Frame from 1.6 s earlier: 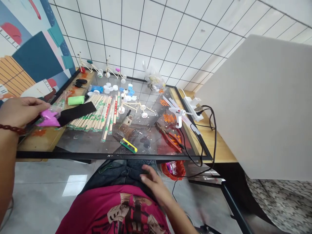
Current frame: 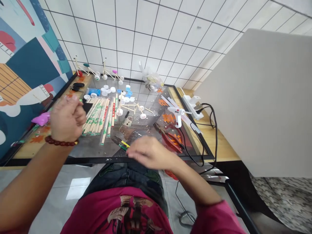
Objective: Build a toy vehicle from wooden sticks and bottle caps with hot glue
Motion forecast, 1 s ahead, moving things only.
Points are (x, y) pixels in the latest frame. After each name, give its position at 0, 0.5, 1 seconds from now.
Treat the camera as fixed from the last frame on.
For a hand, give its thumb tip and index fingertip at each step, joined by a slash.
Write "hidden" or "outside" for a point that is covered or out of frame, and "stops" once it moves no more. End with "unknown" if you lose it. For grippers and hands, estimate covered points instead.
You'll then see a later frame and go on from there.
left hand: (78, 98)/(80, 106) (140, 104)/(146, 95) (139, 81)/(154, 78)
right hand: (129, 157)/(126, 160) (118, 127)/(125, 98) (134, 76)/(138, 47)

